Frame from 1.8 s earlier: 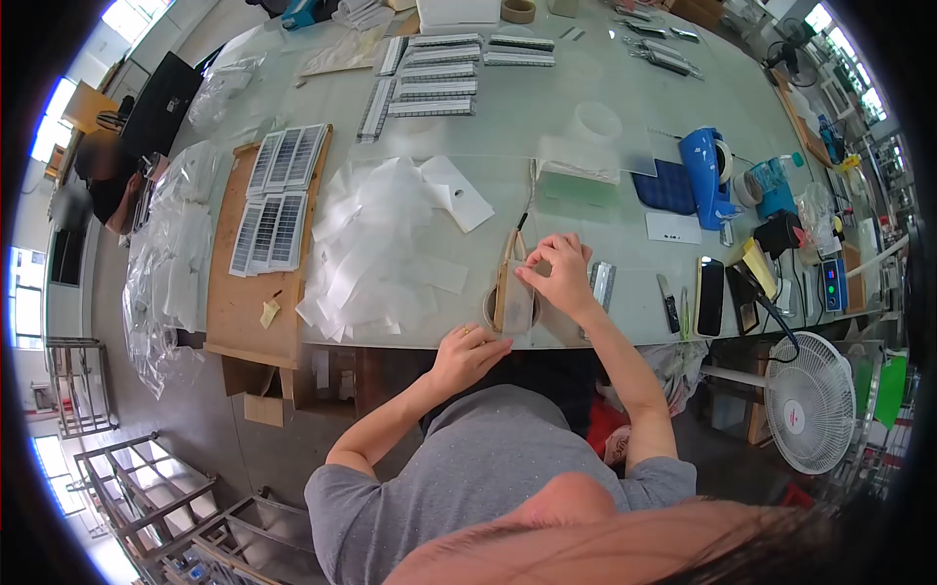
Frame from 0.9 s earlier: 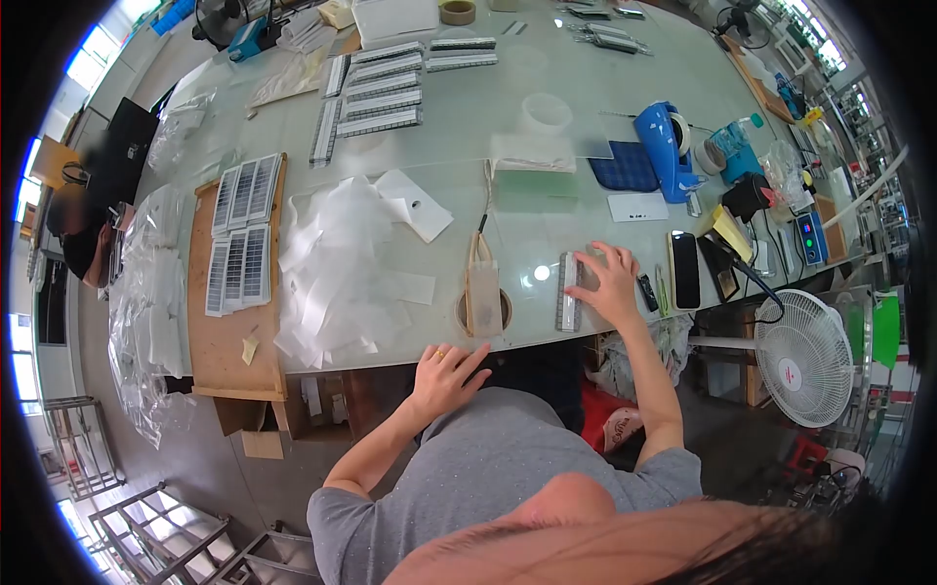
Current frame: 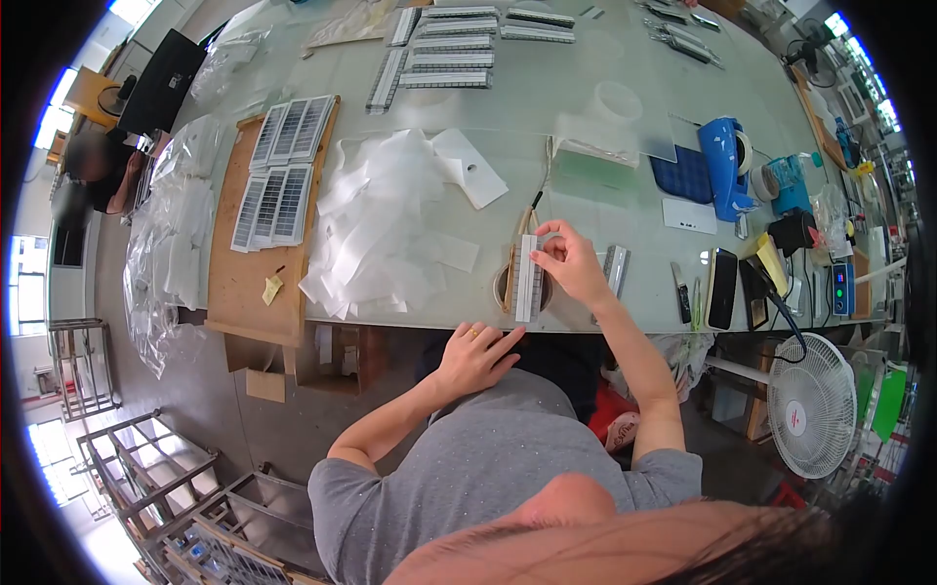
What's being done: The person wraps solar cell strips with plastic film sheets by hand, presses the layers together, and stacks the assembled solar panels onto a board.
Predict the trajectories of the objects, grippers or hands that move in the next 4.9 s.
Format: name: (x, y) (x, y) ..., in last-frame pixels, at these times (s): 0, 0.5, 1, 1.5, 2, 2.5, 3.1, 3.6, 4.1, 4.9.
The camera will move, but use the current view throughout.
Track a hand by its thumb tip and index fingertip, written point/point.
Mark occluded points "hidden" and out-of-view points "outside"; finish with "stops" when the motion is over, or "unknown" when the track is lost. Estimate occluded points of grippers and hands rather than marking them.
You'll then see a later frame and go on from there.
white backing sheet with hole: (470, 168) (470, 168) (470, 168) (470, 168) (470, 168) (472, 168) (535, 276) (528, 283) (530, 281) hidden
left hand: (513, 357)/(524, 329) (514, 357)/(525, 330) (515, 361)/(523, 328) (514, 361)/(523, 328) (507, 347)/(520, 332) (479, 193)/(473, 183) (507, 331)/(512, 326) (504, 336)/(513, 332) (510, 331)/(519, 311) (499, 297)/(487, 277)
right hand: (532, 254)/(540, 237) (534, 258)/(543, 242) (534, 260)/(542, 242) (529, 261)/(540, 244) (535, 254)/(548, 233) (546, 254)/(560, 236) (536, 272)/(552, 272) (531, 279)/(550, 277) (524, 329)/(537, 304) (543, 285)/(567, 269)

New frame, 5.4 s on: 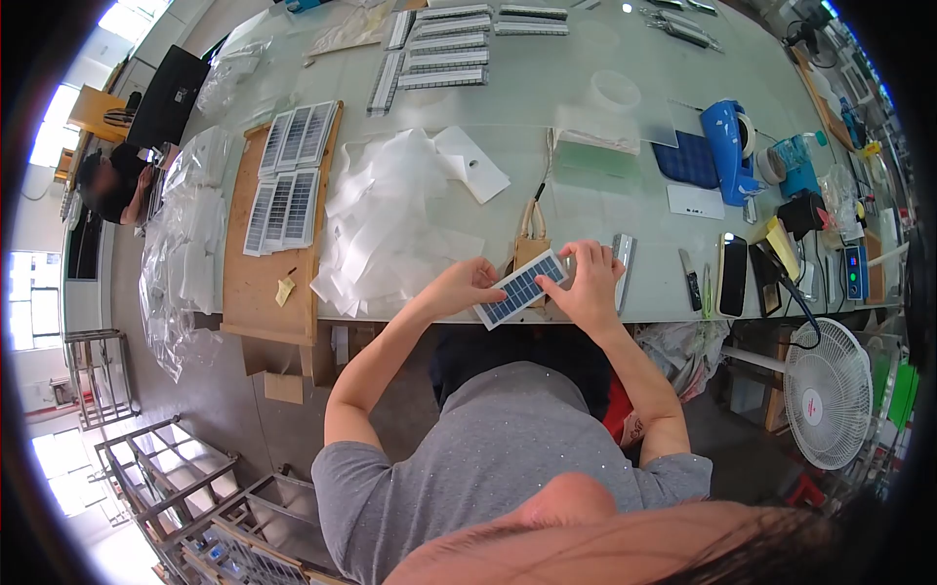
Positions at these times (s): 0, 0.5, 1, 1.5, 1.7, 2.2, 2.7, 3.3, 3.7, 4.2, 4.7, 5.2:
solar cell strip: (521, 288) (515, 138) (521, 102) stops
translucent plastic film sheet: hidden hidden hidden hidden (416, 159) (494, 211) (510, 253) (522, 287) (537, 281) (534, 274) stops
clear glass plate: hidden hidden (595, 149) (629, 149) (580, 256) (531, 267) hidden hidden hidden hidden hidden hidden
left hand: (501, 296)/(495, 285) (504, 150)/(500, 145) (516, 111)/(491, 103) (443, 174)/(440, 163) (447, 170)/(445, 156) (484, 222)/(485, 203) (495, 253)/(502, 236) (510, 315)/(504, 266) (517, 338)/(527, 311) (512, 323)/(512, 317) (516, 332)/(519, 322) (518, 339)/(532, 321)
right hand: (543, 281)/(565, 254) (581, 197)/(597, 174) (600, 170)/(601, 162) (647, 131)/(658, 113) (568, 226)/(574, 191) (512, 261)/(525, 238) (521, 271)/(526, 265) (543, 279)/(545, 280) (548, 257)/(556, 256) (550, 247)/(559, 250) (557, 246)/(568, 239) (626, 257)/(637, 238)

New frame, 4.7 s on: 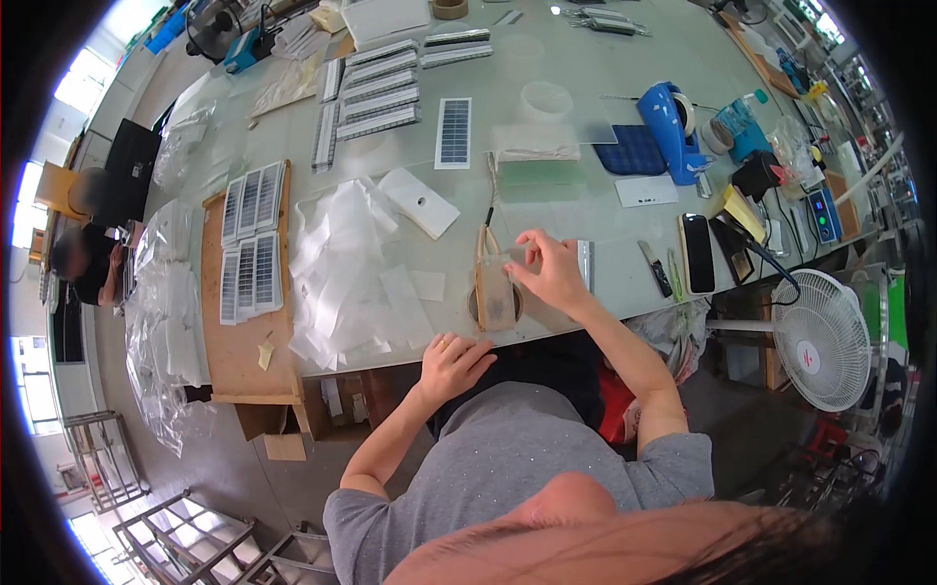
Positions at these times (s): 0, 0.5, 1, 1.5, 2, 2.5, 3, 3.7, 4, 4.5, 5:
solar cell strip: (583, 263) (580, 281) (496, 292) (491, 298) (488, 298) (491, 301) (491, 304) (489, 336) (489, 336) hidden hidden
white backing sheet with hole: (420, 202) (420, 202) (420, 202) (420, 202) (420, 202) (420, 202) (420, 202) (413, 206) (483, 277) (494, 299) (495, 299)
left hand: (491, 357)/(491, 347) (494, 363)/(503, 344) (493, 365)/(502, 343) (492, 364)/(501, 343) (494, 367)/(501, 341) (495, 367)/(502, 342) (492, 367)/(502, 353) (413, 217)/(411, 212) (475, 329)/(483, 321) (481, 354)/(488, 349) (486, 354)/(488, 348)
right hand: (513, 267)/(523, 258) (585, 261)/(592, 241) (500, 265)/(503, 251) (494, 270)/(498, 258) (495, 270)/(500, 257) (494, 273)/(501, 259) (493, 273)/(501, 262) (492, 266)/(499, 260) (494, 263)/(497, 272) (508, 300)/(522, 301) (507, 300)/(522, 295)

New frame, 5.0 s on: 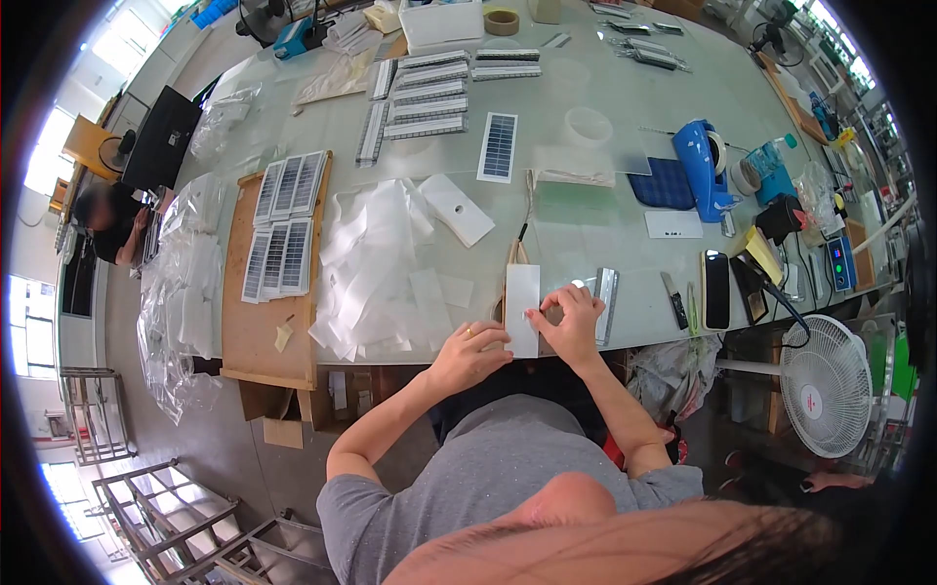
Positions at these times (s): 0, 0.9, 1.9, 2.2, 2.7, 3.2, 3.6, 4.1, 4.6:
solar cell strip: hidden (524, 315) (512, 326) (496, 234) (497, 146) stops
translucent plastic film sheet: hidden hidden hidden hidden hidden hidden (443, 304) (458, 304) (444, 340)
clear glass plate: hidden hidden hidden hidden (571, 183) (594, 186) (524, 303) hidden hidden
left hand: (505, 363)/(508, 358) (506, 324)/(501, 302) (483, 337)/(485, 330) (467, 254)/(472, 251) (484, 166)/(458, 155) (426, 287)/(418, 276) (439, 286)/(430, 281) (451, 296)/(450, 292) (296, 252)/(297, 247)
right hand: (531, 314)/(547, 311) (546, 299)/(566, 296) (533, 317)/(552, 296) (572, 232)/(586, 216) (577, 201)/(582, 188) (602, 171)/(608, 149) (528, 298)/(538, 259) (473, 322)/(476, 317) (459, 348)/(460, 347)

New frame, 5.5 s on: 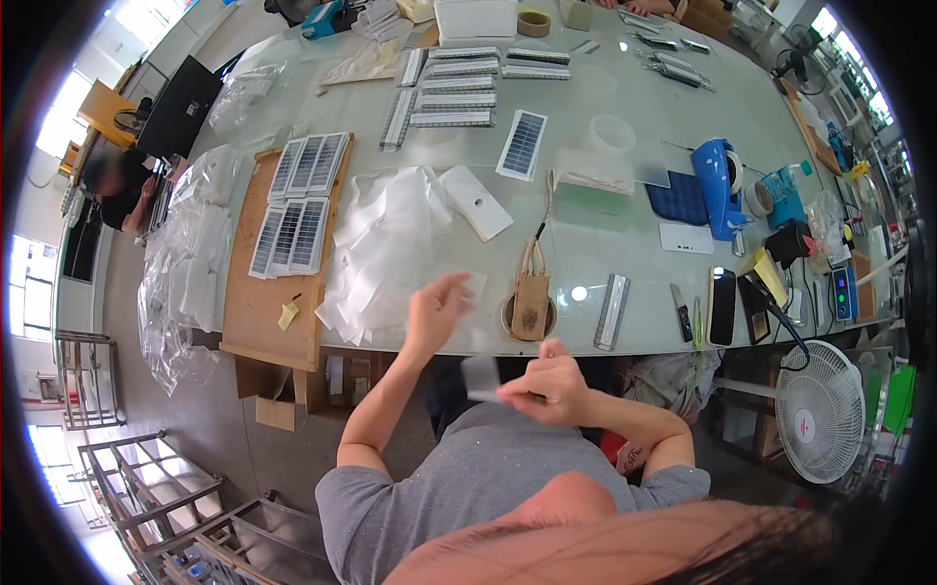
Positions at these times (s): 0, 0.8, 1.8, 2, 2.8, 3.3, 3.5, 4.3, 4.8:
solar cell strip: (611, 310) (611, 310) (614, 310) (614, 312) (535, 301) stops
translucent plastic film sheet: (482, 379) (532, 312) (533, 301) (533, 301) hidden hidden hidden hidden hidden
left hand: (460, 288)/(469, 278) (505, 359)/(516, 355) (513, 365)/(526, 350) stops
right hand: (510, 399)/(506, 394) (544, 281)/(552, 279) (619, 304)/(629, 280) (622, 299)/(634, 279) (540, 278)/(547, 265) (540, 281)/(547, 265) (539, 281)/(547, 266) (535, 284)/(545, 269) (540, 281)/(553, 261)

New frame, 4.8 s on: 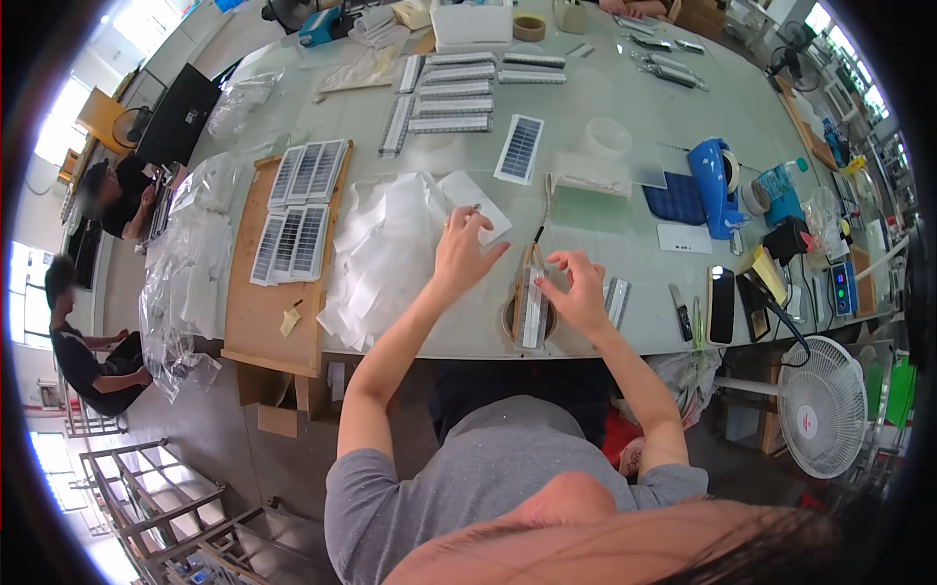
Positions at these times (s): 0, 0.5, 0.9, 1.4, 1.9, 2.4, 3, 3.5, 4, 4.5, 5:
solar cell strip: (531, 307) (531, 307) hidden hidden hidden (532, 315) (530, 316) (530, 316) (506, 252) (527, 149) (523, 153)
white backing sheet with hole: (476, 206) (497, 222) (535, 302) (533, 308) (534, 305) hidden hidden hidden hidden hidden hidden
clear glass plate: hidden hidden hidden hidden hidden hidden hidden hidden (594, 190) (594, 194) (584, 310)
left hand: (502, 246)/(487, 227) (487, 257)/(488, 246) (512, 350)/(518, 345) (513, 357)/(518, 351) (515, 351)/(524, 337) (514, 314)/(504, 301) (496, 323)/(495, 333) (494, 325)/(495, 329) (469, 271)/(476, 275) (504, 160)/(486, 163) (371, 261)/(360, 264)
right hand: (540, 284)/(552, 264) (542, 272)/(544, 270) (545, 303)/(556, 306) (544, 308)/(557, 312) (536, 346)/(542, 335) (553, 303)/(571, 299) (550, 309)/(572, 303) (550, 309)/(572, 282) (579, 254)/(598, 235) (595, 213)/(599, 201) (581, 274)/(585, 240)

